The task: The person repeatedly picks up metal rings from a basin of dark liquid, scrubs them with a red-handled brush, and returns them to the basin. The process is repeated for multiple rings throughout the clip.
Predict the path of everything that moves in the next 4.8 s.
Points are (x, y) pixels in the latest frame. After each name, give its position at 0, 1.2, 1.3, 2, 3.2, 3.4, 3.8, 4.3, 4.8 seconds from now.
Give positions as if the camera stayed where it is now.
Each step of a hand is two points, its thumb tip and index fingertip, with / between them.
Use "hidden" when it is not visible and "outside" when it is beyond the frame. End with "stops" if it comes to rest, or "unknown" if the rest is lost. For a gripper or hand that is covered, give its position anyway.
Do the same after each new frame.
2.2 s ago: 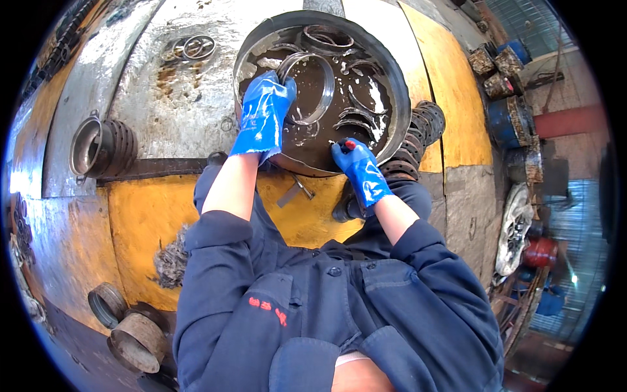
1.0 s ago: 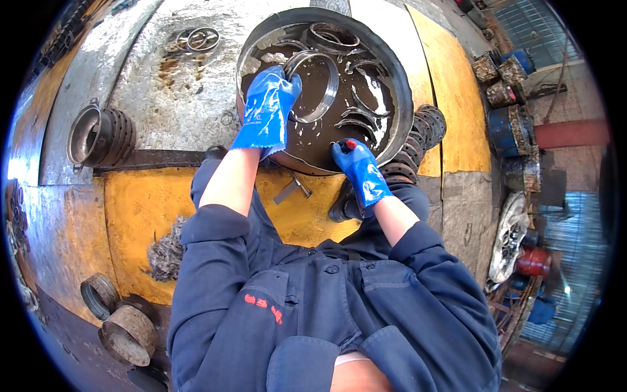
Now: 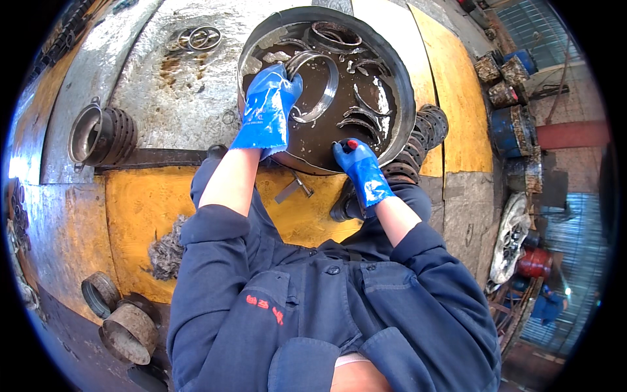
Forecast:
shiny steel ring: (310, 87) (214, 31) stops
red-handled brush: (350, 146) (349, 151) (350, 150) (306, 154) (323, 97) (327, 92) (329, 96) (313, 107) (285, 152)
left hand: (299, 76)/(283, 78) (260, 41)/(271, 39) (262, 43)/(274, 41) (274, 94)/(259, 77) (272, 105)/(268, 110) (282, 109)/(277, 112) (271, 107)/(261, 110) (281, 89)/(270, 104) (276, 104)/(258, 110)
right hand: (336, 146)/(341, 149) (335, 149)/(339, 150) (335, 149)/(339, 150) (309, 157)/(314, 154) (312, 88)/(302, 88) (322, 86)/(313, 94) (319, 96)/(313, 101) (304, 103)/(295, 106) (291, 155)/(286, 148)

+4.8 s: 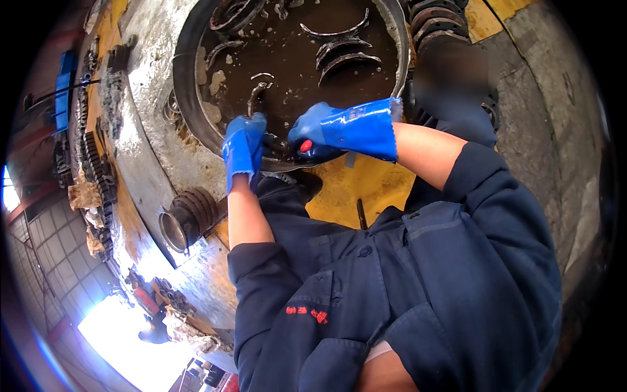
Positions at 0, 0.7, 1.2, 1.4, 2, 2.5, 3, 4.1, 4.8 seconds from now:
dark oily steel ring: (277, 120) (252, 113) (263, 124) (268, 114) (265, 115) (263, 103) (263, 106) (264, 100) (265, 106)
red-handled brush: (299, 149) (297, 82) (263, 84) (285, 62) (282, 101) (281, 98) (287, 100) (283, 96) (272, 116)
left hand: (257, 115)/(253, 128) (226, 121)/(236, 127) (248, 117)/(251, 132) (246, 117)/(251, 133) (242, 114)/(243, 129) (245, 111)/(242, 123) (245, 110)/(242, 123) (245, 109)/(242, 119) (245, 114)/(242, 124)
right hand: (305, 149)/(299, 143) (286, 85)/(288, 75) (254, 86)/(259, 89) (271, 66)/(274, 79) (286, 96)/(270, 85) (268, 107)/(272, 114) (290, 105)/(287, 91) (268, 100)/(267, 106) (269, 110)/(250, 98)

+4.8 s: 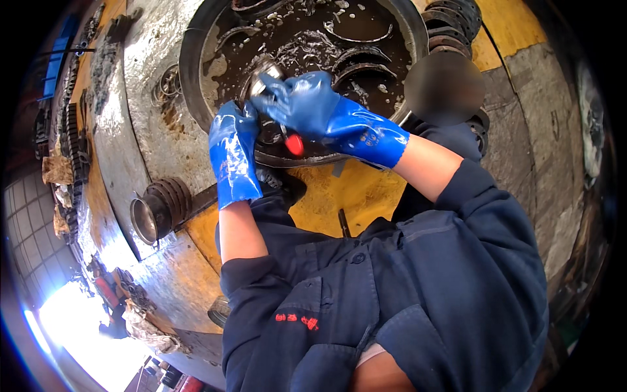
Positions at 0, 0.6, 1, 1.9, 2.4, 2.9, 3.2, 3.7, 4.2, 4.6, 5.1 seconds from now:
dark oily steel ring: (271, 99) (271, 87) (231, 73) (273, 106) (253, 109) (260, 95) (262, 91) (262, 102) (265, 96) (265, 91) (265, 106)
red-handled brush: (279, 110) (300, 98) (313, 75) (301, 101) (305, 74) (297, 90) (293, 94) (288, 94) (303, 90) (297, 98) (286, 116)
left hand: (250, 103)/(242, 114) (250, 95)/(242, 104) (212, 94)/(218, 96) (257, 112)/(244, 100) (235, 102)/(228, 115) (241, 94)/(234, 109) (242, 93)/(236, 106) (247, 97)/(236, 112) (250, 93)/(239, 110) (249, 92)/(241, 110) (250, 99)/(243, 113)
right hand: (278, 102)/(260, 87) (285, 97)/(280, 103) (298, 80)/(302, 87) (298, 105)/(300, 93) (289, 87)/(296, 85) (290, 94)/(295, 96) (276, 99)/(279, 105) (286, 96)/(275, 74) (286, 100)/(301, 99) (277, 105)/(286, 112) (284, 102)/(258, 87)

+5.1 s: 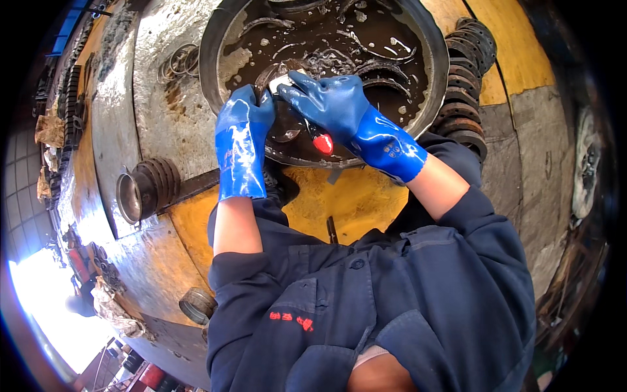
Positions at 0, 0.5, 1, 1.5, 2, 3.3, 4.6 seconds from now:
dark oily steel ring: (281, 101) (283, 88) (289, 100) (292, 115) (297, 121) (286, 94) (295, 106)
red-handled brush: (303, 115) (317, 98) (319, 93) (340, 89) (330, 104) (352, 61) (322, 109)
left hand: (269, 91)/(257, 104) (271, 87)/(258, 100) (278, 94)/(262, 102) (275, 111)/(285, 85) (299, 100)/(298, 117) (251, 89)/(257, 94) (290, 88)/(296, 101)
right hand: (303, 100)/(281, 80) (304, 96)/(306, 107) (315, 98)/(320, 93) (325, 94)/(333, 103) (319, 110)/(324, 114) (333, 57)/(335, 72) (306, 114)/(306, 99)

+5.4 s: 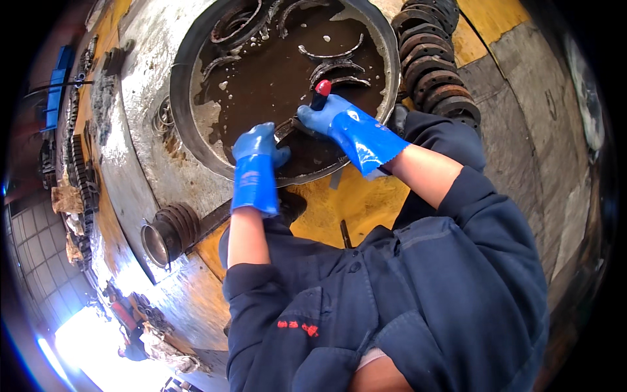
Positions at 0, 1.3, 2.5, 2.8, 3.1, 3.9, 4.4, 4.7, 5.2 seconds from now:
dark oily steel ring: (290, 135) (260, 120) (276, 135) (281, 129) (282, 133) (269, 124) (264, 123) (260, 132) (278, 121)
red-handled brush: (315, 105) (320, 95) (288, 117) (319, 93) (305, 109) (299, 97) (309, 102) (269, 140) (326, 89)
left hand: (286, 149)/(276, 131) (245, 135)/(237, 131) (281, 141)/(276, 130) (275, 144)/(272, 134) (272, 138)/(269, 121) (258, 136)/(253, 125) (252, 138)/(245, 128) (259, 131)/(260, 124) (268, 135)/(263, 132)
right hand: (301, 109)/(313, 116) (304, 94)/(311, 100) (286, 114)/(289, 114) (309, 93)/(316, 98) (293, 114)/(303, 118) (286, 101)/(294, 108) (300, 105)/(311, 108) (261, 144)/(256, 132) (312, 87)/(318, 90)

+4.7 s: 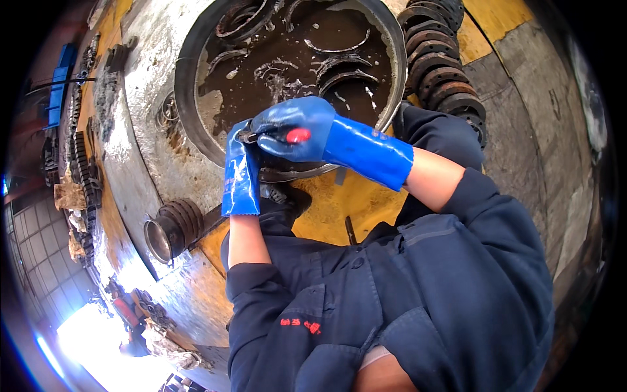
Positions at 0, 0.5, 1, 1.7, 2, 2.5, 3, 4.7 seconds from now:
dark oily steel ring: (265, 127) (283, 117) (284, 116) (271, 110) (259, 120) (256, 117) (252, 134) (245, 118)
red-handled brush: (274, 134) (331, 84) (325, 92) (318, 92) (273, 133) (313, 98) (273, 144) (291, 62)
left hand: (264, 127)/(264, 119) (273, 131)/(267, 128) (276, 134)/(269, 126) (259, 122)/(252, 117) (259, 122)/(254, 118) (244, 130)/(234, 122) (257, 126)/(250, 121) (212, 125)/(221, 127)
right hand: (266, 138)/(262, 126) (317, 82)/(323, 85) (309, 94)/(314, 100) (303, 100)/(310, 99) (268, 134)/(264, 120) (306, 101)/(315, 105) (269, 143)/(257, 130) (284, 56)/(282, 66)

